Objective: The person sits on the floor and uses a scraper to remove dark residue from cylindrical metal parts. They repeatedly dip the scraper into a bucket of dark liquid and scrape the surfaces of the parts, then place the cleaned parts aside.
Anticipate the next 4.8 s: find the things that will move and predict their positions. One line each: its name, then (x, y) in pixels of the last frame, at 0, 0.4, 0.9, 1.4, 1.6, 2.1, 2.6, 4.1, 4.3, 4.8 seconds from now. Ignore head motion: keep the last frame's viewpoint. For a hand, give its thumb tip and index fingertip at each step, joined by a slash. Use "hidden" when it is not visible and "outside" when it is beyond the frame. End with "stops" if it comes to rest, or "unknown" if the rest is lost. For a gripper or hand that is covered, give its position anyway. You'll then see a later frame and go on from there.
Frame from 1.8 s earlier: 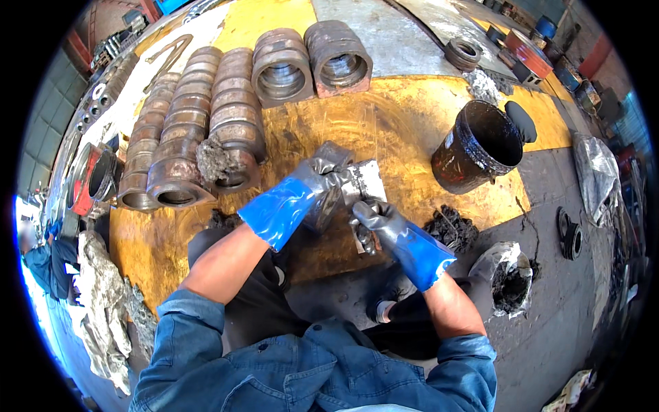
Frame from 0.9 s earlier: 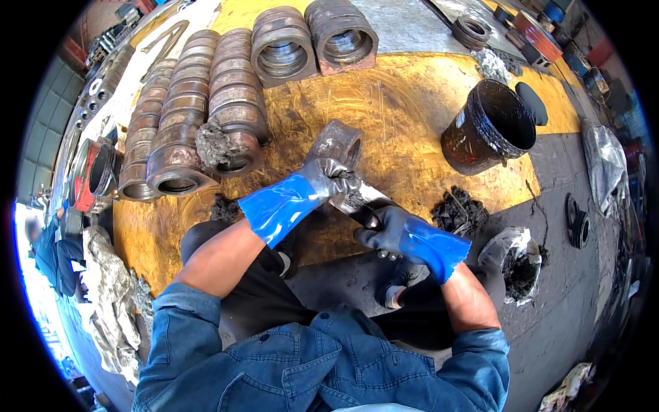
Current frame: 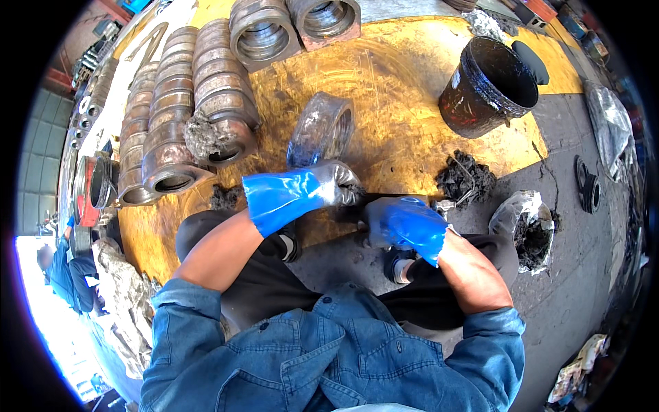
rectangular metal trowel scraper: (379, 209) (371, 212) (374, 207) (385, 179) (380, 178) (376, 189) (372, 192) (352, 197) (390, 174) (567, 196)
left hand: (353, 200)/(359, 197) (359, 200)/(363, 202) (365, 189)/(371, 187) (346, 136)/(349, 121) (339, 140)/(339, 126) (345, 162)/(345, 157) (346, 170)/(343, 169) (302, 107)/(333, 112) (301, 103)/(329, 110) (259, 80)/(289, 86)
right hand: (377, 238)/(380, 232) (361, 237)/(345, 216) (374, 235)/(363, 222) (373, 192)/(371, 192) (367, 169)/(365, 178) (366, 174)/(363, 187) (361, 181)/(359, 193) (347, 194)/(343, 206) (392, 167)/(383, 179) (560, 185)/(554, 188)

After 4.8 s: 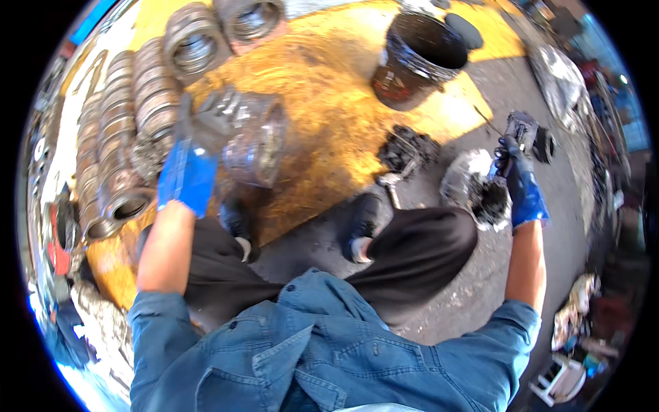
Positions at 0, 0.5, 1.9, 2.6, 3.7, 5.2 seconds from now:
rectangular metal trowel scraper: (514, 146) (532, 208) (279, 151) (275, 152) (328, 169) (304, 202)
left hand: (189, 91)/(219, 92) (183, 99)/(216, 97) (133, 107)/(163, 86) (131, 119)/(160, 97) unknown
right hand: (505, 136)/(498, 141) (518, 195)/(519, 200) (270, 168)/(286, 169) (265, 172)/(281, 174) (314, 173)/(321, 179) (288, 200)/(295, 199)

